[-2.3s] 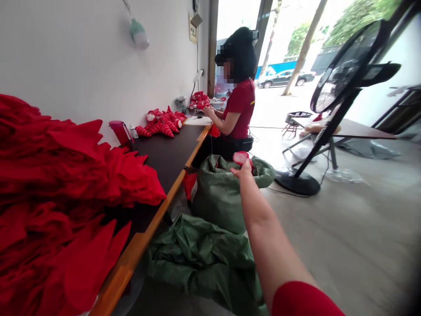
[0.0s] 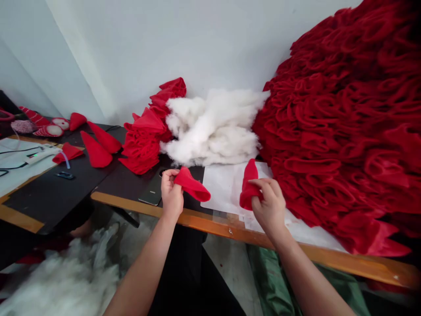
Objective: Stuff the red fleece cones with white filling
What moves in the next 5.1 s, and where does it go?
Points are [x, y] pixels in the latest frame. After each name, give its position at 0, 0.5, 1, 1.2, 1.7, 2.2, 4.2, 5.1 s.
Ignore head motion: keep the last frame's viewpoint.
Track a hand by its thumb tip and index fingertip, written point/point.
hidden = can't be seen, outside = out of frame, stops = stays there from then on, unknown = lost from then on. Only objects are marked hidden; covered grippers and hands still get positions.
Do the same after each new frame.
red fleece cone: [191, 184] [193, 195] [190, 195] [190, 195] [190, 195] [197, 192] [211, 214] [205, 211]
red fleece cone: [249, 185] [243, 192] stops
small tuft of white filling: hidden hidden hidden [202, 157] [224, 175] [198, 204] hidden hidden
left hand: [182, 176]/[177, 175] [182, 199]/[185, 189] [195, 170]/[189, 152] [201, 159]/[203, 154] [195, 169]/[196, 154] [191, 193]/[198, 190] [200, 185]/[202, 183] [185, 178]/[186, 178]
right hand: [254, 194]/[245, 184] [182, 160]/[167, 154] [200, 157]/[196, 155] [202, 158]/[200, 158] [223, 173]/[228, 173] [205, 206]/[203, 207] [197, 227]/[197, 202] [183, 190]/[171, 178]

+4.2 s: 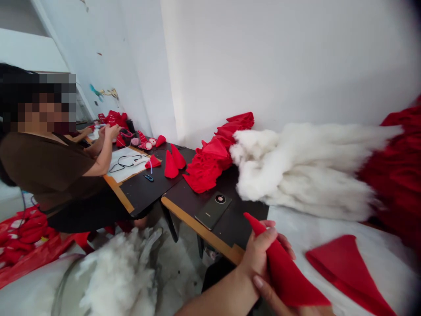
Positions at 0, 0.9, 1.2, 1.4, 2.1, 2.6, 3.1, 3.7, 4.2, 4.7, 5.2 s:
red fleece cone: [284, 270] [276, 262] [276, 269] [287, 279] [293, 282] [289, 285] [284, 285] [294, 294] [294, 305] [290, 301] [293, 300]
left hand: [270, 227]/[269, 224] [254, 212]/[252, 211] [263, 225]/[262, 223] [268, 231]/[261, 225] [279, 242]/[272, 227] [286, 249]/[277, 230] [273, 238]/[268, 227] [275, 241]/[273, 229] [302, 272]/[292, 244] [279, 246]/[279, 235] [285, 250]/[279, 239]
right hand: [258, 276]/[261, 245] [245, 223]/[232, 205] [240, 249]/[238, 225] [265, 286]/[270, 250] [294, 274]/[276, 253] [274, 289]/[266, 253] [270, 294]/[266, 258] [286, 296]/[281, 263] [288, 311]/[275, 267] [296, 295]/[274, 266] [303, 294]/[284, 262]

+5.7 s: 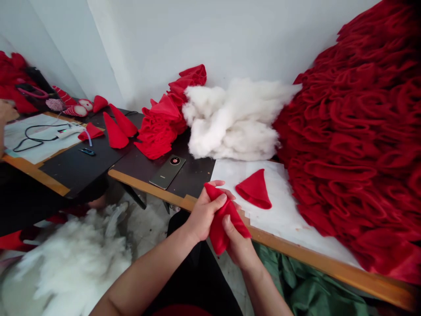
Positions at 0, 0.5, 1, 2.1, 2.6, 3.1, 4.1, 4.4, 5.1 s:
red fleece cone: [224, 219] [220, 199] [216, 184] [228, 180] stops
large wad of white filling: hidden hidden hidden [239, 142] [255, 159] [257, 174] [254, 180] [252, 184] [250, 192]
left hand: [227, 193]/[224, 185] [204, 166]/[207, 166] [216, 196]/[213, 180] [229, 146]/[237, 126] [218, 140]/[228, 135] [258, 188]/[260, 158] [240, 172]/[239, 164] [238, 192]/[246, 170] [251, 200]/[252, 175]
right hand: [226, 212]/[218, 198] [229, 199]/[225, 196] [222, 185]/[221, 201] [230, 141]/[236, 132] [242, 148]/[242, 148] unknown

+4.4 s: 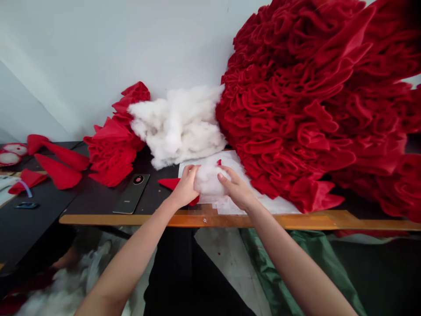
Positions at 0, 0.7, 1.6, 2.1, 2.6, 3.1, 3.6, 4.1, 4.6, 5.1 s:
red fleece cone: [176, 186] [176, 186] [176, 186] [176, 186] [186, 187] [186, 190] [177, 195] [184, 177] [183, 174] [189, 176]
large wad of white filling: [209, 180] [207, 188] [207, 184] [203, 190] [229, 189] [202, 193] [200, 207] [206, 201] [198, 194] [196, 194]
left hand: [201, 191]/[202, 169] [206, 196]/[205, 172] [208, 185]/[203, 178] [216, 198]/[216, 190] [198, 193]/[195, 186] [185, 181]/[188, 180] [184, 190]/[188, 191] [195, 186]/[199, 189] [191, 184]/[189, 181] [190, 185]/[188, 185]

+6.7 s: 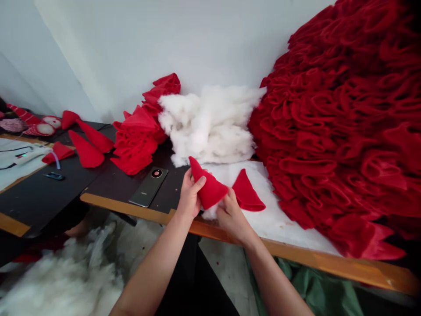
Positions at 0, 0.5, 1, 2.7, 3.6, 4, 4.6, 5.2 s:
red fleece cone: [208, 186] [211, 197] [213, 197] [198, 189] [200, 190] [205, 197] [201, 190] [202, 190]
large wad of white filling: [210, 211] [209, 226] hidden [203, 213] [204, 215] [206, 215] [210, 215] [205, 215]
left hand: [205, 175]/[199, 168] [205, 177]/[209, 175] [210, 182]/[209, 177] [196, 177]/[193, 173] [195, 175]/[192, 171] [201, 180]/[197, 173] [195, 178]/[192, 169] [198, 176]/[196, 176]
right hand: [216, 210]/[208, 188] [208, 210]/[199, 194] [204, 210]/[201, 191] [206, 208]/[198, 190] [212, 208]/[204, 189] [206, 208]/[199, 188] [210, 212]/[210, 190] [211, 213]/[204, 199]

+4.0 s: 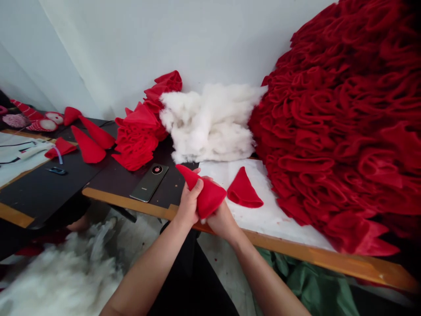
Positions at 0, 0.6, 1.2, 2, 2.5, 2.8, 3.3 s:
left hand: [201, 176]/[198, 170] [195, 173]/[192, 165] [198, 172]/[197, 172] [198, 174]/[199, 173] [193, 171]/[206, 177] [198, 176]/[199, 172] [195, 172]/[199, 171]
right hand: [205, 203]/[199, 184] [209, 207]/[210, 186] [210, 208]/[204, 194] [209, 203]/[199, 194] [212, 207]/[205, 193] [220, 206]/[217, 192] [209, 208]/[198, 189]

